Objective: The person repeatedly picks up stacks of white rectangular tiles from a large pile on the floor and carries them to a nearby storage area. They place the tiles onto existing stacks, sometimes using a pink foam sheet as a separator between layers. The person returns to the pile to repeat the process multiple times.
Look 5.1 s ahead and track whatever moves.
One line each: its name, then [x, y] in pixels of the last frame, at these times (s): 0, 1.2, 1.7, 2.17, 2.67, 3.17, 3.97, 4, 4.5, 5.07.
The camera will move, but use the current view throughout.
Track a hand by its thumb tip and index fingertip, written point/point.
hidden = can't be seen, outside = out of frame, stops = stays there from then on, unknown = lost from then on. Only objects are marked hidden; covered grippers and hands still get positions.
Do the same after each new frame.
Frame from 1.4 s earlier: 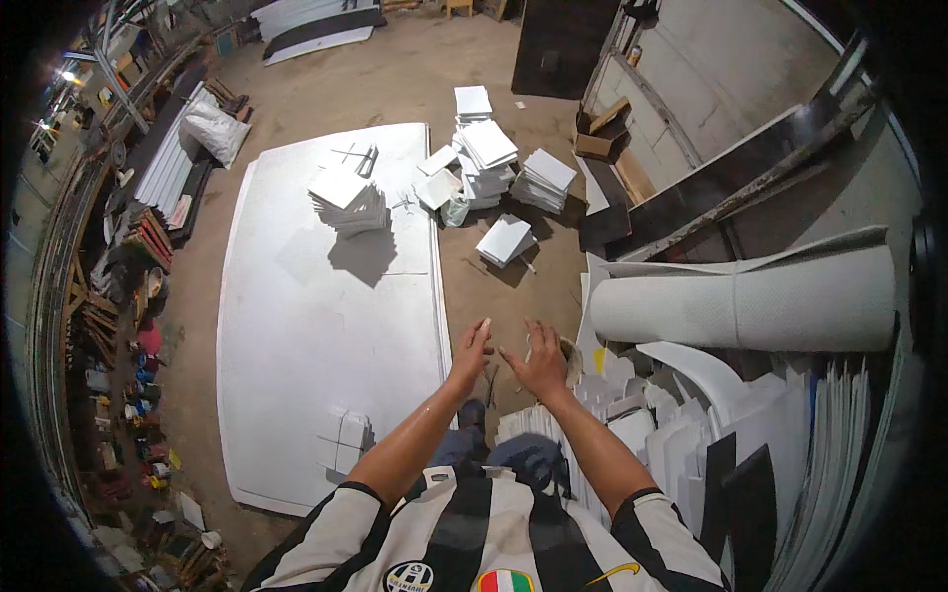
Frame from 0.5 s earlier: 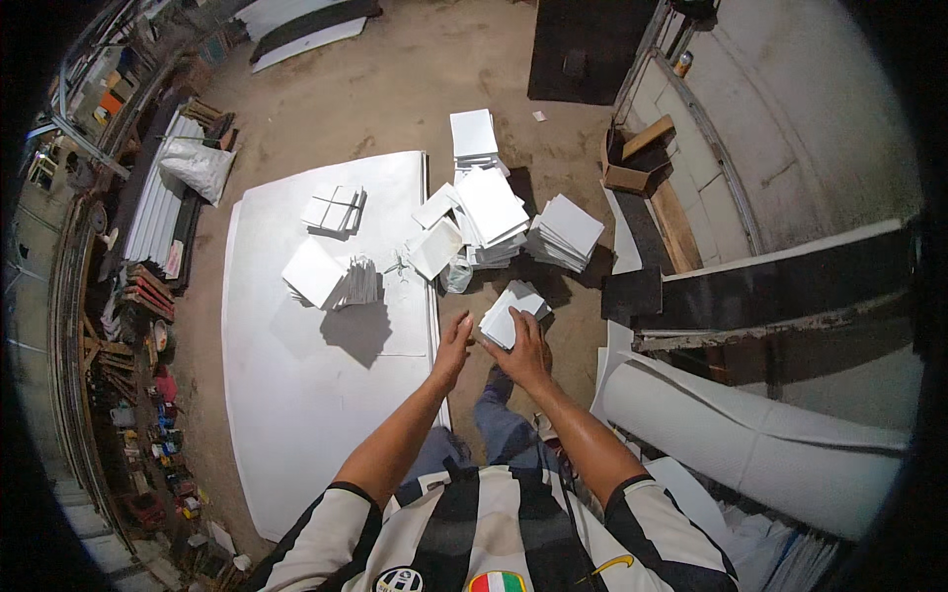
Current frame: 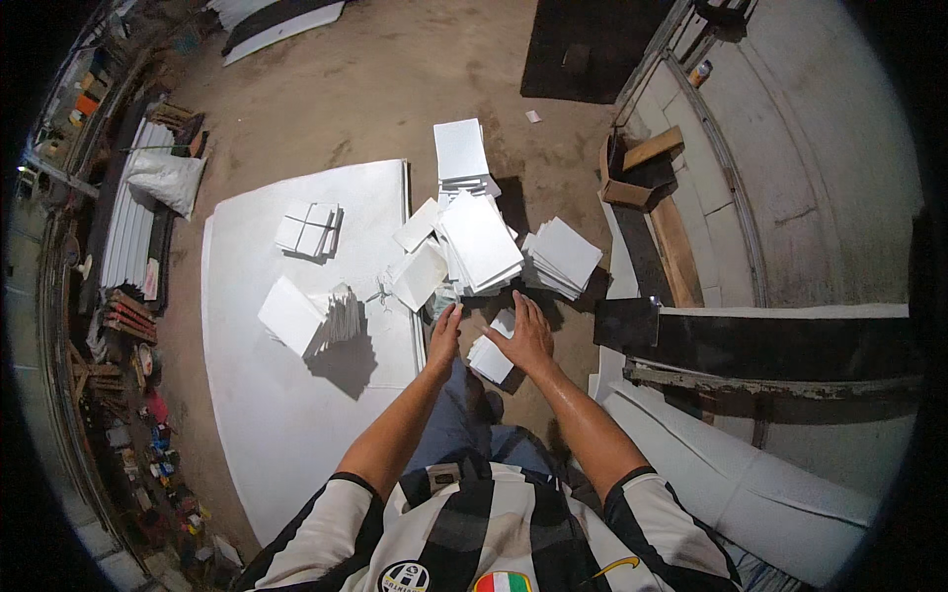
stack of white tiles: [480, 246] [478, 260] [480, 264] [484, 259] [483, 266] [483, 259] [458, 221] [460, 222] [454, 281] [382, 529]
single plain white tile: [480, 238] [476, 256] [479, 262] [485, 257] [483, 263] [482, 257] [458, 225] [461, 226] [459, 287] [387, 536]
left hand: [458, 311]/[456, 306] [473, 269]/[456, 280] [466, 274]/[438, 276] [466, 260]/[450, 263] [454, 256]/[455, 274] [443, 252]/[462, 265] [409, 245]/[408, 248] [408, 245]/[408, 250] [465, 307]/[385, 311] [398, 543]/[359, 556]
right hand: [488, 331]/[520, 291] [514, 251]/[514, 252] [511, 257]/[519, 253] [499, 252]/[516, 258] [499, 256]/[511, 265] [499, 255]/[510, 253] [489, 230]/[487, 203] [488, 228]/[486, 201] [487, 275]/[467, 204] [403, 519]/[348, 483]

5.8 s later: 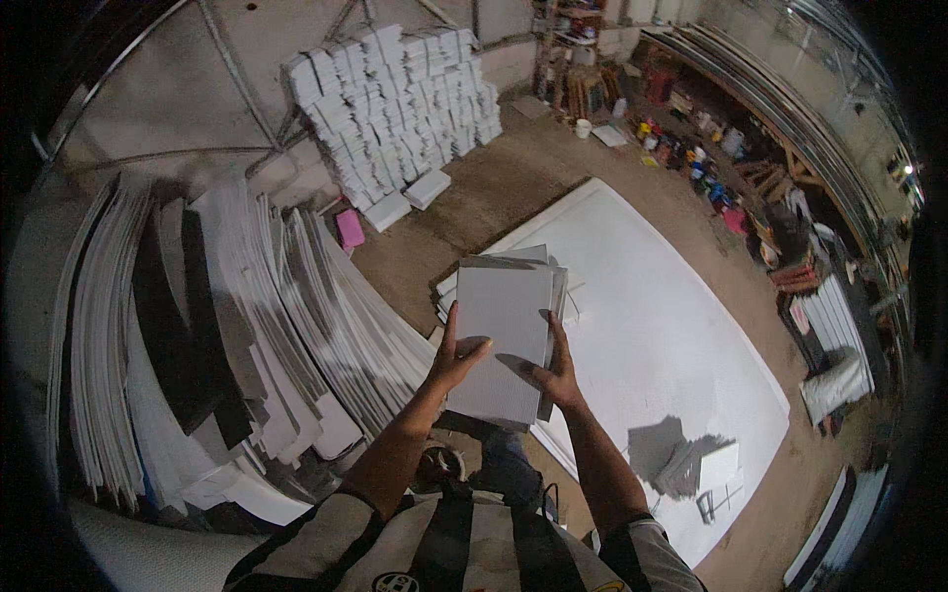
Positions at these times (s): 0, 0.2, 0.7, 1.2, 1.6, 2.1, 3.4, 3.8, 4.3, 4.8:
stack of white tiles: [504, 337] [476, 296] [419, 213] [368, 167] [368, 154] [381, 182] [395, 240] stops
single plain white tile: [501, 342] [472, 287] [408, 197] [363, 148] [370, 129] [384, 162] [381, 213] [375, 201] stops
textured white tile: hidden hidden hidden hidden [348, 170] [363, 201] [392, 252] stops
left hand: [490, 345]/[454, 303] [465, 306]/[429, 278] [408, 225]/[387, 219] [379, 192]/[373, 188] [335, 182]/[349, 180] [348, 213]/[361, 211] [378, 257]/[375, 259] [379, 258]/[375, 259] [380, 260]/[370, 265] [384, 252]/[370, 257]
right hand: [525, 369]/[550, 315] [500, 325]/[514, 272] [442, 236]/[441, 184] [391, 191]/[383, 167] [382, 177]/[368, 165] [393, 203]/[379, 196] [401, 239]/[384, 231] [389, 223]/[376, 214] [402, 241]/[398, 228] [407, 234]/[421, 226]

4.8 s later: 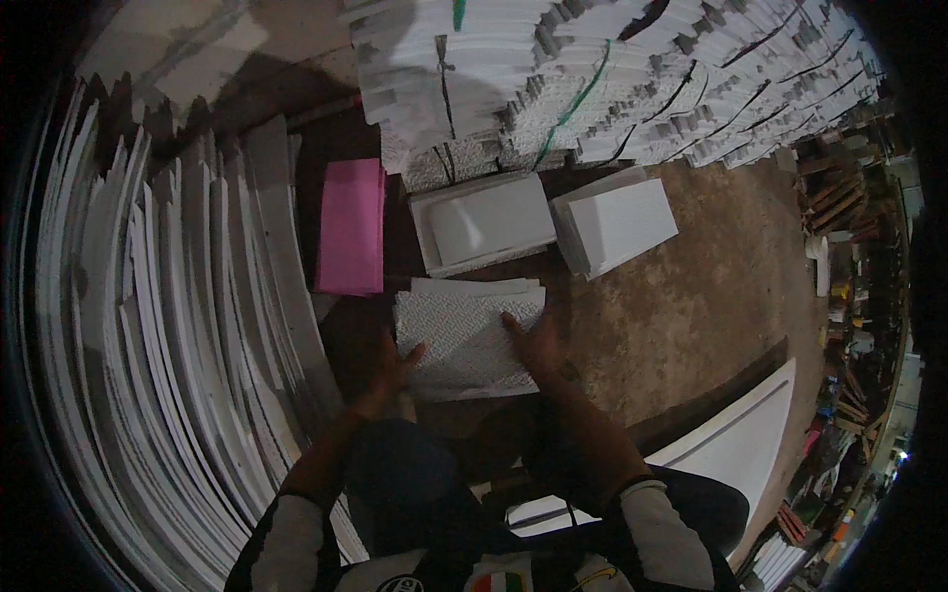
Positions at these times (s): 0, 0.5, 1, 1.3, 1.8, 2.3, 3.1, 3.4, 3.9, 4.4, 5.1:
textured white tile: [468, 342] [467, 344] [454, 351] [460, 286] [473, 221] [474, 221] [474, 221] [474, 221] [474, 221] hidden hidden
stack of smooth white tiles: [618, 223] [618, 223] [618, 223] [618, 223] [618, 223] [618, 223] [619, 217] [619, 214] [619, 208] [555, 213] [473, 212]
left hand: [430, 348]/[389, 320] [417, 353]/[392, 330] [408, 357]/[388, 341] [403, 291]/[388, 281] [431, 244]/[402, 216] [411, 341]/[394, 336] [402, 313]/[383, 310] [398, 289]/[379, 288] [429, 264]/[404, 244] [503, 232]/[460, 210] [408, 210]/[403, 201]
right hand: [506, 316]/[546, 295] [505, 326]/[553, 307] [499, 336]/[534, 319] [520, 276]/[539, 248] [524, 234]/[548, 205] [500, 322]/[523, 311] [593, 230]/[581, 229] [594, 225]/[582, 223] [604, 227]/[587, 215] [518, 259]/[523, 250] [554, 202]/[554, 204]

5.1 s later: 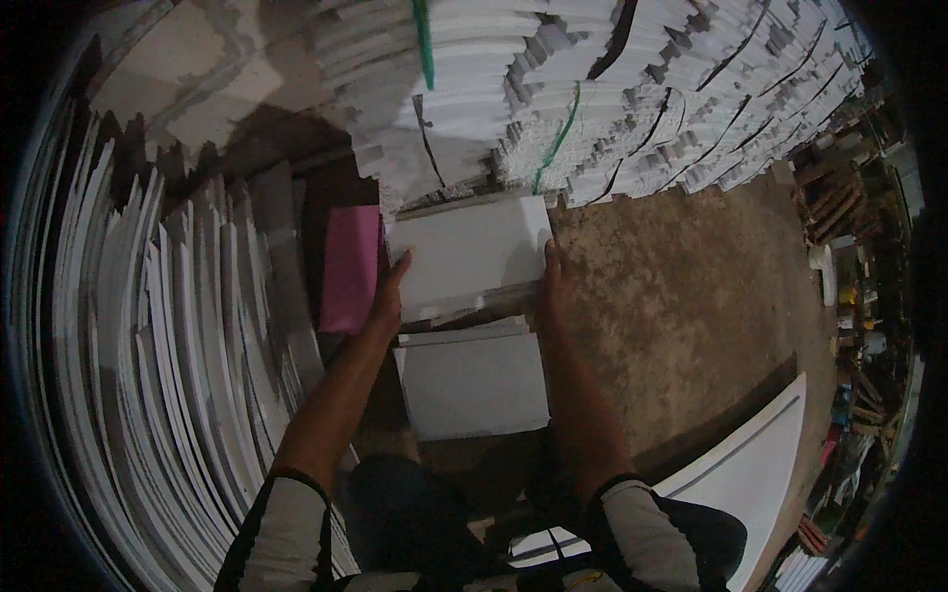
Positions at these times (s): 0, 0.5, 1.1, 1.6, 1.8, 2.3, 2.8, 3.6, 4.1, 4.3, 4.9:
stack of white tiles: [472, 383] [472, 383] [472, 383] [474, 379] [498, 374] [600, 336] [609, 282] [596, 246] [618, 249] stops
stack of smooth white tiles: [470, 256] [470, 251] [490, 250] stops
left hand: [410, 254]/[406, 245] [414, 247]/[419, 245] [416, 255]/[420, 258] [416, 364]/[413, 362] [449, 362]/[442, 367] [562, 342]/[551, 341] [571, 279]/[550, 276] [553, 278]/[548, 289] [598, 296]/[587, 295] [675, 314]/[651, 325] [838, 418]/[804, 422]
right hand: [549, 243]/[551, 244] [540, 228]/[545, 227] [571, 253]/[579, 240] [505, 350]/[526, 343] [535, 340]/[569, 318] [633, 307]/[661, 298] [613, 304]/[648, 318] [594, 277]/[629, 285] [625, 305]/[652, 308] [682, 334]/[704, 339] [852, 470]/[848, 475]

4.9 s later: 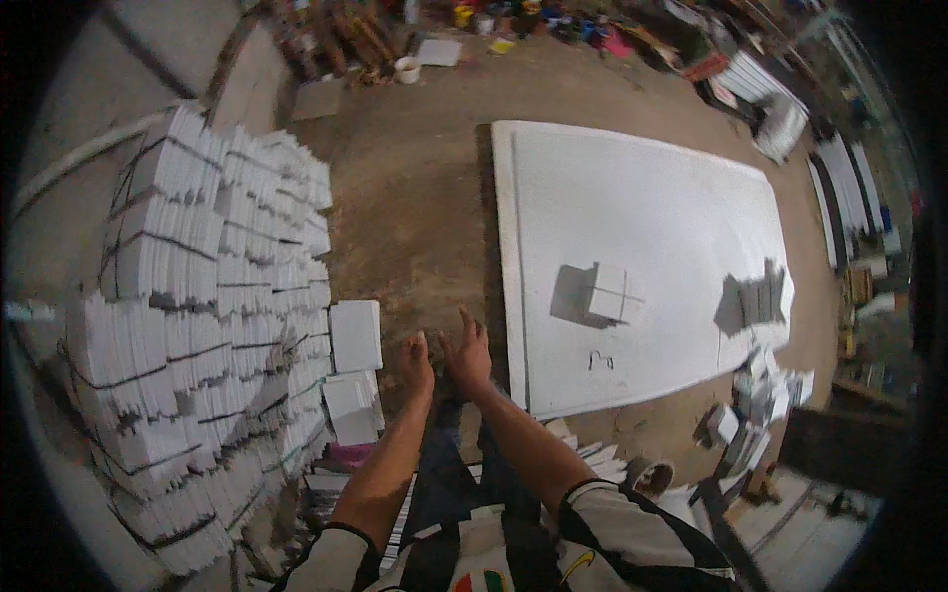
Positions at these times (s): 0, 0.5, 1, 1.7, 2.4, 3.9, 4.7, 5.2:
left hand: [416, 336]/[421, 338] [511, 367]/[503, 365] [640, 401]/[630, 394] [743, 431]/[733, 424] [777, 429]/[769, 423] [791, 409]/[794, 396] [768, 403]/[769, 385] [766, 402]/[767, 378]
right hand: [443, 337]/[466, 309] [532, 380]/[563, 368] [652, 421]/[668, 422] [745, 447]/[745, 454] [777, 442]/[778, 452] [787, 413]/[794, 413] [768, 404]/[773, 404] [764, 402]/[761, 412]

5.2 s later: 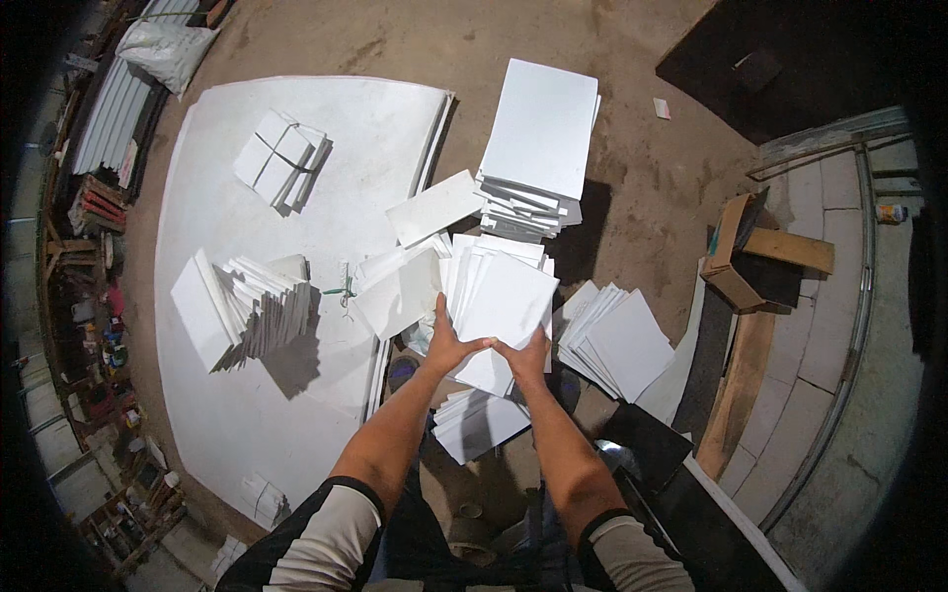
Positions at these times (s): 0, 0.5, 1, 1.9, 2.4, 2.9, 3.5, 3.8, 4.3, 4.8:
stack of mixed-size white tiles: [501, 315] [487, 314] [480, 336] [341, 520] outside outside outside outside outside outside
left hand: [489, 341]/[440, 295] [481, 342]/[444, 297] [474, 369]/[430, 315] [329, 571]/[320, 532] outside outside outside outside outside outside
right hand: [490, 341]/[538, 315] [489, 334]/[534, 309] [497, 348]/[542, 313] [359, 526]/[367, 461] outside/[269, 582] outside outside outside outside outside

